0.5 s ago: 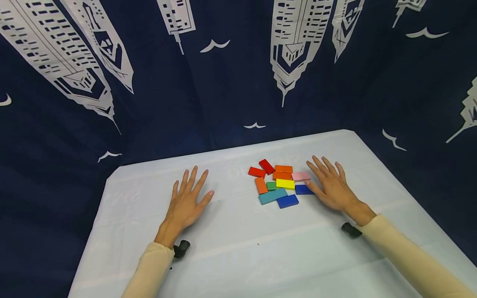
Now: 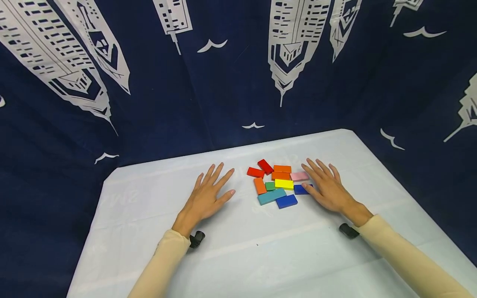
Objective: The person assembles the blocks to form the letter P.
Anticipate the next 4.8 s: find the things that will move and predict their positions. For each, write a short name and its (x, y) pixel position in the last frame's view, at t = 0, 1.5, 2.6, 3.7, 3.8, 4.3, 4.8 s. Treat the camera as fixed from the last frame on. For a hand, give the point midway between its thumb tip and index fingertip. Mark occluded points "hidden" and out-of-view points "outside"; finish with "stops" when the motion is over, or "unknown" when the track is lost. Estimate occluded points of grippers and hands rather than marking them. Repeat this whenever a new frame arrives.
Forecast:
long teal block: (271, 196) (275, 197) (275, 206) (223, 226) (218, 230) (213, 246) (215, 253)
left hand: (239, 180) (283, 197) (284, 207) (233, 223) (229, 227) (222, 241) (221, 250)
right hand: (308, 175) (307, 190) (307, 191) (304, 192) (303, 193) (304, 195) (307, 196)

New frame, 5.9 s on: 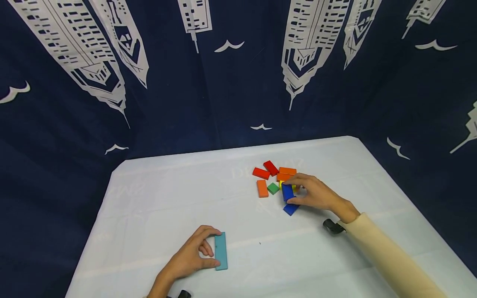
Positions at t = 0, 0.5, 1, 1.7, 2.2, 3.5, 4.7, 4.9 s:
dark blue block: (288, 193) (263, 195) (240, 209) (223, 222) (221, 222) stops
right hand: (290, 193) (266, 197) (243, 212) (225, 223) (222, 223) (241, 207) (266, 190) (266, 190)

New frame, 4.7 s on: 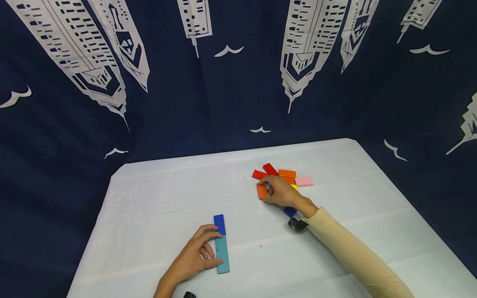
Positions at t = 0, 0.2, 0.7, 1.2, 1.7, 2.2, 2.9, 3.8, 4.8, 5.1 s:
orange block: (262, 191) (262, 191) (254, 191) (239, 193) (225, 200) (218, 206) stops
right hand: (266, 192) (266, 192) (259, 192) (243, 194) (228, 202) (221, 207) (222, 206) (252, 185) (268, 179) (266, 178)

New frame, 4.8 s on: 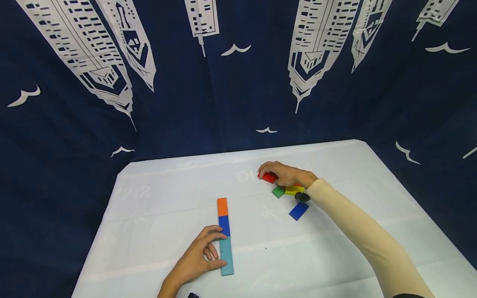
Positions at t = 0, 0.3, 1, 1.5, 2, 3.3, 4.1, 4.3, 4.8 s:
bright red block: (268, 177) (267, 178) (253, 180) (239, 185) (225, 188) (222, 192) stops
right hand: (273, 181) (272, 179) (257, 181) (242, 186) (228, 189) (226, 192) (225, 192) (225, 191) (230, 186)

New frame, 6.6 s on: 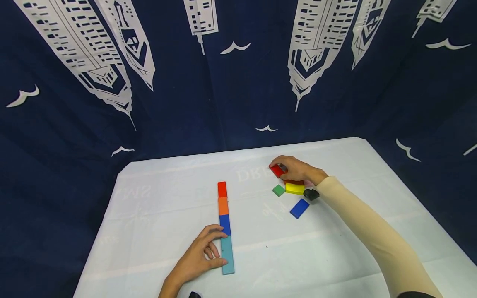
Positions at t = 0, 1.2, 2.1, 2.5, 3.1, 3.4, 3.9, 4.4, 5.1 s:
dark red block: (277, 171) (245, 172) (222, 175) stops
right hand: (280, 172) (248, 173) (225, 176) stops

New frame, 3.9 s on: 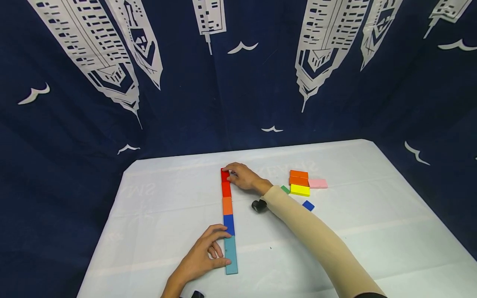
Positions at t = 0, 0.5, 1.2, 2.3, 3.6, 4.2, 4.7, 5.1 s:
orange block: (299, 174) (299, 174) (299, 174) hidden (298, 173) (297, 171) (290, 170) (276, 168)
right hand: (230, 175) (229, 178) (229, 178) (269, 174) (301, 172) (299, 171) (292, 169) (277, 167)

